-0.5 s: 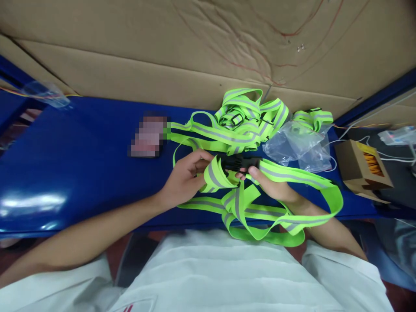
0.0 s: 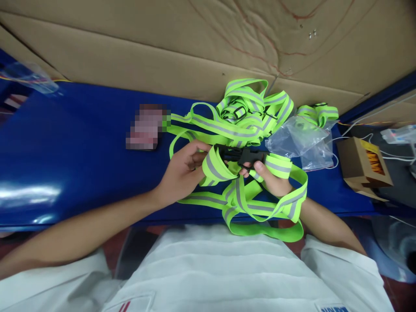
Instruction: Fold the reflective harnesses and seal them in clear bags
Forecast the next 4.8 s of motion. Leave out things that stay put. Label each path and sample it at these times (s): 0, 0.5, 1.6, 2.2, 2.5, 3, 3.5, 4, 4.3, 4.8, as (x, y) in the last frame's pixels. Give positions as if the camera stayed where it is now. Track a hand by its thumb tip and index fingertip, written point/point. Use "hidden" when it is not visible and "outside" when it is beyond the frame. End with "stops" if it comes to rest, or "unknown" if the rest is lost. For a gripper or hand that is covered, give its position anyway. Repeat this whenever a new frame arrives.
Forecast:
neon green reflective harness: (244, 187) (244, 191) (246, 169) (238, 179) (239, 181) (237, 182) (235, 181) (236, 180) (236, 179) (230, 178)
left hand: (223, 170)/(213, 157) (224, 175)/(215, 166) (216, 135)/(210, 118) (209, 141)/(216, 128) (238, 181)/(237, 151) (226, 155)/(236, 154) (222, 151)/(229, 152) (225, 148)/(233, 151) (219, 147)/(232, 147) (214, 142)/(225, 146)
right hand: (254, 162)/(241, 169) (244, 169)/(234, 174) unknown

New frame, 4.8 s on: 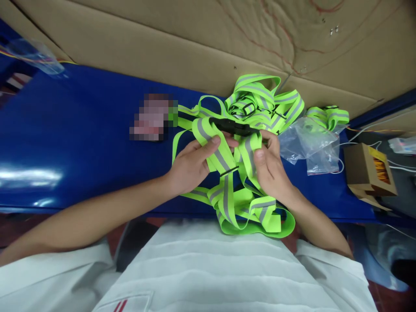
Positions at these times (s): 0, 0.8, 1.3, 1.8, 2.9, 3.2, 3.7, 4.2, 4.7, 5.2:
neon green reflective harness: (237, 175) (244, 183) (242, 183) (241, 184) (236, 177) (234, 177) (233, 178) (223, 159) (227, 164) (225, 170)
left hand: (225, 136)/(234, 142) (245, 167)/(252, 173) (248, 169)/(250, 155) (238, 170)/(240, 161) (243, 183)/(240, 176) (245, 191)/(234, 194) (250, 182)/(242, 179) (230, 145)/(228, 138) (235, 152)/(236, 137) (238, 158)/(238, 151)
right hand: (256, 152)/(241, 148) (245, 156)/(246, 163) (247, 156)/(253, 169) (242, 162)/(245, 167) (235, 153)/(240, 158) (238, 147)/(252, 163) (230, 138)/(246, 154) (239, 160)/(246, 153) (243, 159)/(247, 167) (241, 162)/(250, 147)

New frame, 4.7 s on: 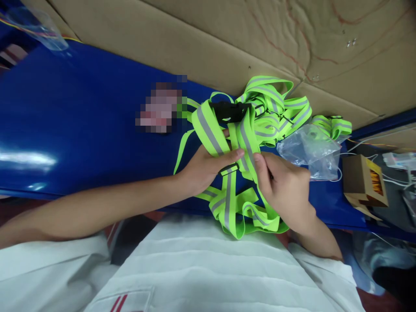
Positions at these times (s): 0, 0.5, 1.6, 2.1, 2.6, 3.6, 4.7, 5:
neon green reflective harness: (237, 163) (235, 169) (240, 173) (236, 169) (226, 150) (232, 173) (230, 182) (229, 186)
left hand: (250, 152)/(249, 137) (251, 158)/(248, 151) (253, 190)/(246, 189) (259, 178)/(254, 153) unknown
right hand: (255, 160)/(255, 167) (252, 162)/(261, 148) (257, 132)/(251, 135) (251, 136)/(247, 117) (243, 147)/(251, 140) (241, 145)/(239, 131) (240, 162)/(219, 137) (223, 182)/(216, 144)

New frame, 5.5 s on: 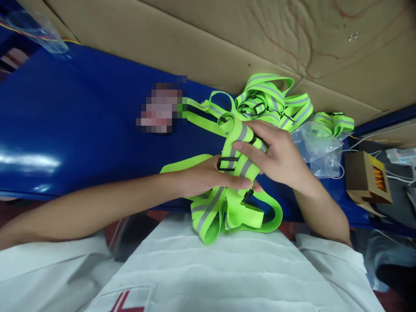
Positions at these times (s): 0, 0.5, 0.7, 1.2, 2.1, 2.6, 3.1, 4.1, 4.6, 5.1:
neon green reflective harness: (234, 178) (235, 176) (236, 174) (241, 177) (234, 176) (236, 170) (237, 166) (234, 163) (231, 154) (221, 144)
left hand: (257, 188)/(258, 182) (251, 189)/(245, 173) (252, 188)/(248, 178) (250, 199)/(242, 191) (247, 191)/(245, 176) (247, 183)/(244, 173) (247, 181)/(240, 173) (250, 170)/(244, 136) (245, 148)/(237, 141) (230, 122)/(223, 119)
right hand: (234, 145)/(233, 140) (242, 139)/(249, 154) (244, 140)/(248, 148) (250, 136)/(240, 131) (229, 155)/(237, 149) (240, 146)/(238, 143) (243, 143)/(237, 143) (236, 145)/(244, 151) (251, 123)/(255, 116) (247, 138)/(252, 126)

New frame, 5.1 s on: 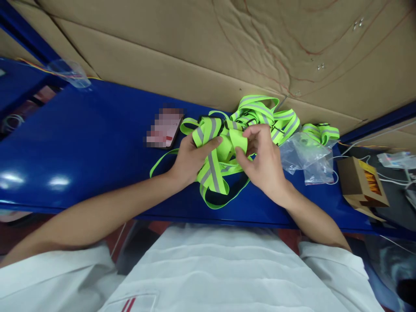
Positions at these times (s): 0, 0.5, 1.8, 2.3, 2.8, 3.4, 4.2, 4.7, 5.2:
neon green reflective harness: (218, 156) (206, 133) (218, 147) (217, 142) (221, 151) (213, 140) (217, 143) (216, 142) (218, 156)
left hand: (225, 137)/(219, 134) (208, 110)/(202, 107) (222, 129)/(219, 124) (216, 122)/(214, 119) (226, 134)/(223, 126) (212, 115)/(212, 115) (212, 116)/(216, 118) (213, 116)/(210, 115) (219, 131)/(216, 129)
right hand: (240, 149)/(243, 139) (247, 160)/(232, 147) (225, 153)/(225, 154) (230, 149)/(232, 152) (236, 142)/(242, 136) (224, 166)/(218, 154) (257, 132)/(224, 145) (230, 156)/(246, 151) (217, 160)/(241, 158)

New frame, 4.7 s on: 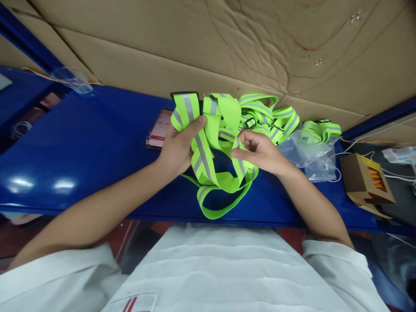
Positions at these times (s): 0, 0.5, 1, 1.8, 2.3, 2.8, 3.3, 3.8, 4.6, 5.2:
neon green reflective harness: (213, 142) (216, 156) (214, 156) (214, 155) (216, 159) (219, 165) (221, 174) (219, 184) (225, 181) (233, 183)
left hand: (210, 116)/(206, 115) (216, 131)/(214, 129) (216, 130)/(214, 129) (214, 129)/(211, 125) (221, 135)/(218, 131) (235, 159)/(226, 138) (235, 166)/(229, 141) (231, 174)/(228, 145) (239, 186)/(234, 179) (239, 210)/(247, 197)
right hand: (228, 155)/(244, 150) (215, 160)/(240, 157) (218, 161)/(231, 157) (232, 146)/(222, 153) (221, 155)/(246, 168) (225, 156)/(243, 170) (235, 153)/(232, 136) (224, 171)/(213, 140) (223, 153)/(229, 142) (224, 149)/(224, 152)

